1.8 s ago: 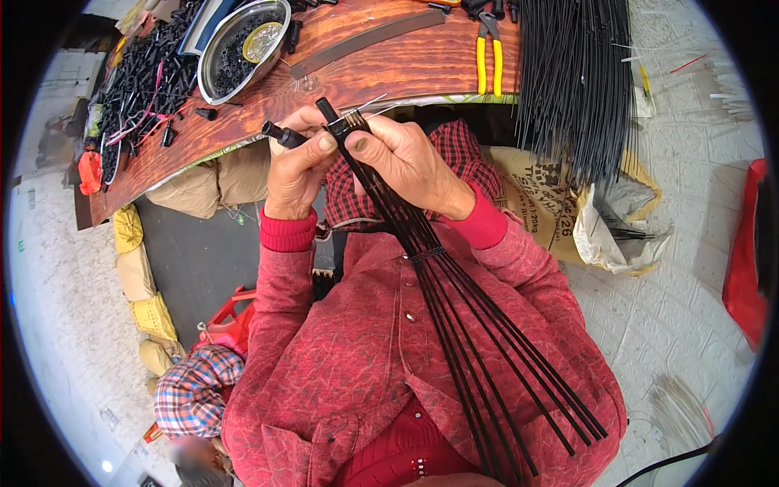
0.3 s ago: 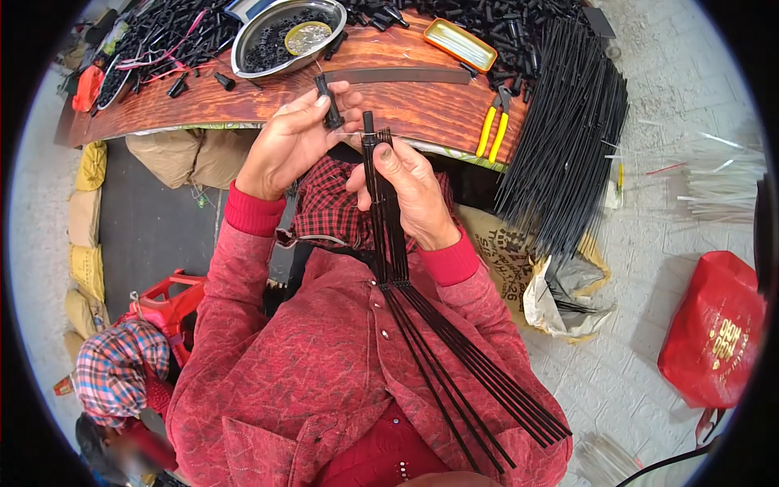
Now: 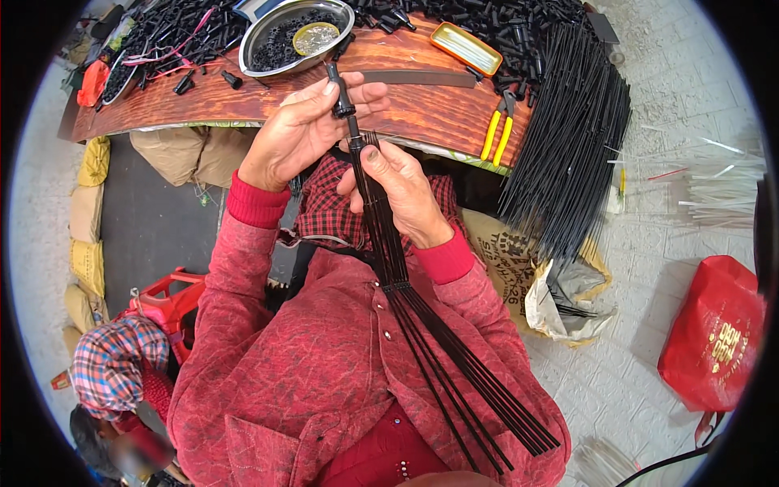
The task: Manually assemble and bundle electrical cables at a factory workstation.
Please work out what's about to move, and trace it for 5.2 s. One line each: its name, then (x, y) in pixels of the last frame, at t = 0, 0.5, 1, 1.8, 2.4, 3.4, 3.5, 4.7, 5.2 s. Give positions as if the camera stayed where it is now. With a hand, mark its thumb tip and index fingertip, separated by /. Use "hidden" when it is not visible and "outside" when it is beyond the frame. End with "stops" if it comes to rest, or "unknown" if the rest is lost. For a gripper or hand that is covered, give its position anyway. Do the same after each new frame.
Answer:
black plastic end cap: (340, 91) (351, 100) (344, 104) (345, 107) (345, 107) (333, 115) (333, 114) (332, 115) (326, 116)
left hand: (328, 82)/(364, 75) (341, 100)/(367, 77) (345, 109)/(359, 81) (345, 112)/(359, 82) (344, 115)/(354, 82) (343, 155)/(350, 91) (344, 154)/(349, 93) (338, 133)/(345, 92) (330, 130)/(336, 97)
right hand: (372, 145)/(347, 154) (372, 144)/(348, 152) (368, 145)/(341, 150) (368, 144)/(343, 150) (369, 142)/(343, 148) (363, 147)/(340, 163) (362, 146)/(339, 163) (358, 152)/(339, 163) (353, 153)/(340, 174)

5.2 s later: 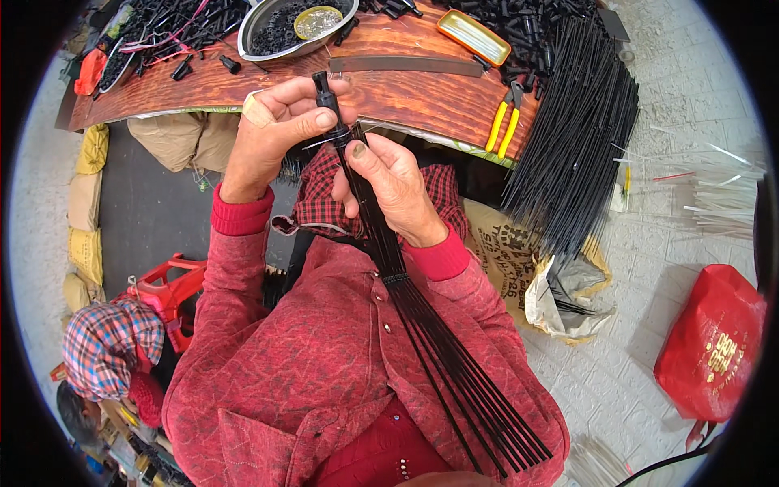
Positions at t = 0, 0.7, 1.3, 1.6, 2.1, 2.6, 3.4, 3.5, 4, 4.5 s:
bundle of black umbrella ribs: (394, 274) (396, 275) (393, 273) (394, 273) (398, 274) (401, 273) (368, 110) (360, 110) (354, 113) (363, 116)
black plastic end cap: (327, 102) (339, 104) (345, 101) (349, 101) (342, 105) (340, 107) (387, 15) (382, 17) (363, 25) (365, 29)
left hand: (331, 116)/(339, 83) (335, 115)/(348, 85) (315, 135)/(354, 80) (328, 133)/(358, 78) (333, 134)/(355, 104) (338, 136)/(366, 114) (388, 57)/(387, 41) (382, 46)/(384, 38) (358, 45)/(364, 38) (356, 55)/(360, 38)
right hand: (355, 141)/(341, 163) (360, 146)/(346, 160) (372, 137)/(351, 142) (373, 138)/(351, 142) (373, 141)/(349, 147) (369, 143)/(343, 146) (385, 49)/(390, 35) (380, 50)/(388, 34) (365, 72)/(377, 57) (374, 79)/(373, 98)

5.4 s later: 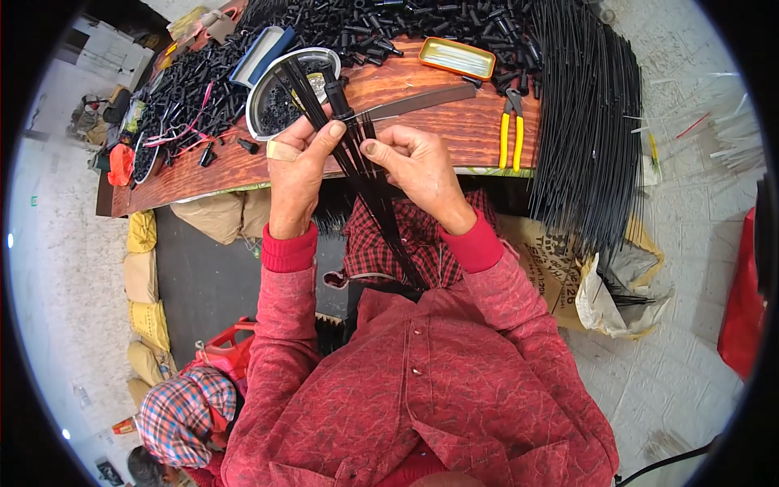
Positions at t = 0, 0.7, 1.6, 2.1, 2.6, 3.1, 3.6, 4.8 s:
bundle of black umbrella ribs: (364, 178) (360, 182) (353, 190) (349, 192) (353, 191) (349, 193) (351, 198) (346, 201)
black plastic end cap: (336, 96) (331, 98) (315, 111) (312, 114) (317, 111) (313, 115) (304, 121) (307, 122)
left hand: (339, 124)/(338, 104) (333, 128)/(332, 106) (327, 142)/(330, 119) (323, 144)/(326, 121) (326, 142)/(330, 121) (324, 146)/(328, 122) (320, 149)/(323, 123) (317, 151)/(316, 126)
right hand: (366, 144)/(366, 146) (363, 148)/(376, 160) (347, 160)/(365, 167) (345, 163)/(352, 167) (346, 160)/(359, 164) (341, 160)/(354, 166) (341, 169)/(347, 168) (345, 167)/(349, 170)

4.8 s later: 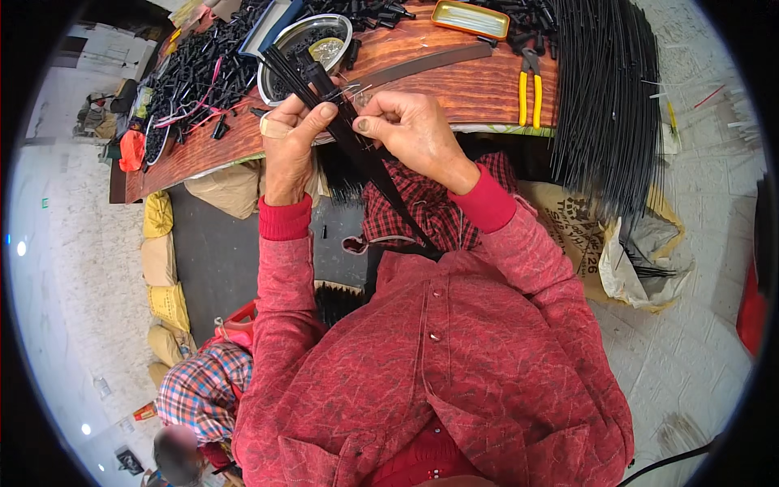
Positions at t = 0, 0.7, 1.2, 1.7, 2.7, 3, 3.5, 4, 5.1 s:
black plastic end cap: (320, 79) (327, 80) (328, 87) (333, 87) (334, 92) (336, 91) (344, 85) (347, 88) (349, 90)
left hand: (332, 106)/(330, 83) (338, 106)/(335, 79) (341, 115)/(340, 90) (344, 117)/(344, 89) (354, 123)/(350, 93) (358, 122)/(353, 88) (360, 117)/(357, 85) (360, 118)/(361, 87) (373, 121)/(367, 91)
right hand: (362, 122)/(366, 125) (356, 128)/(370, 125) (364, 137)/(375, 141) (374, 131)/(380, 133) (369, 130)/(383, 135) (368, 133)/(382, 144) (370, 128)/(389, 133) (377, 129)/(392, 141) (384, 137)/(396, 136)

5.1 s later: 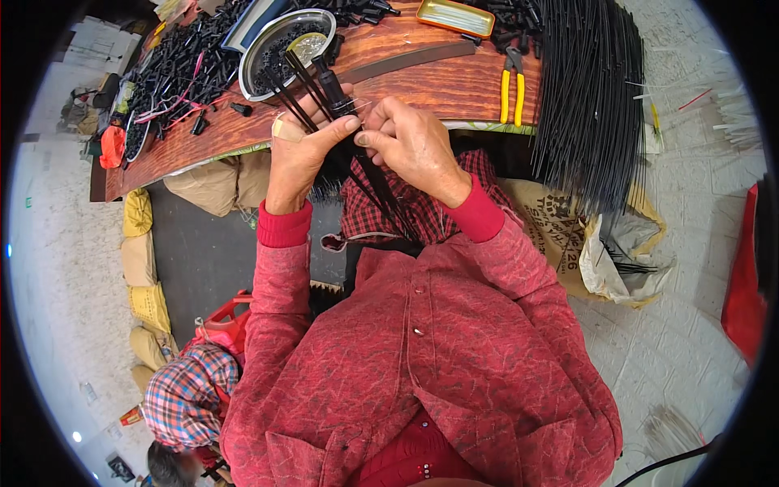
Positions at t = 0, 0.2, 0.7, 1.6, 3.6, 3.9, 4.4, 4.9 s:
black plastic end cap: (331, 86) (334, 87) (333, 86) (334, 89) (334, 100) (340, 99) (344, 102) (345, 104)
left hand: (354, 118)/(348, 88) (359, 119)/(352, 89) (358, 117)/(350, 89) (361, 123)/(354, 92) (361, 137)/(355, 105) (365, 134)/(359, 107) (372, 135)/(364, 111) (370, 139)/(365, 113)
right hand: (364, 134)/(376, 133) (368, 136)/(383, 134) (368, 139)/(378, 139) (371, 139)/(372, 136) (371, 136)/(369, 139) (380, 127)/(377, 117) (371, 137)/(382, 129) (380, 131)/(377, 132)

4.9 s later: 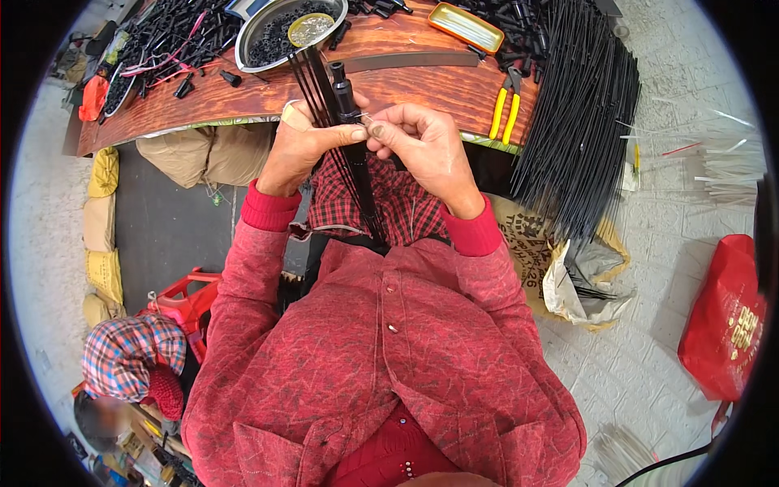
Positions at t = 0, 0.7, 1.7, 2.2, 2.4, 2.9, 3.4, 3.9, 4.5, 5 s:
bundle of black umbrella ribs: (349, 155) (348, 157) (350, 158) (354, 158) (362, 152) (366, 147) (369, 145) (365, 147) (364, 145) (357, 147)
black plastic end cap: (343, 91) (336, 98) (348, 106) (343, 104) (356, 92) (359, 91) (367, 88) (366, 87) (367, 85) (352, 87)
left hand: (362, 131)/(361, 104) (355, 141)/(356, 107) (358, 149)/(369, 116) (356, 147)/(368, 118) (368, 136)/(379, 105) (366, 126)/(377, 97) (375, 120)/(378, 92) (379, 121)/(381, 98) (381, 114)/(382, 92) (367, 116)/(367, 96)
right hand: (374, 125)/(370, 126) (380, 134)/(368, 147) (374, 144)/(331, 149) (367, 137)/(339, 148) (374, 130)/(349, 138) (375, 126)/(355, 129) (381, 124)/(357, 129) (396, 129)/(399, 106) (395, 116)/(400, 107) (486, 102)/(506, 99)

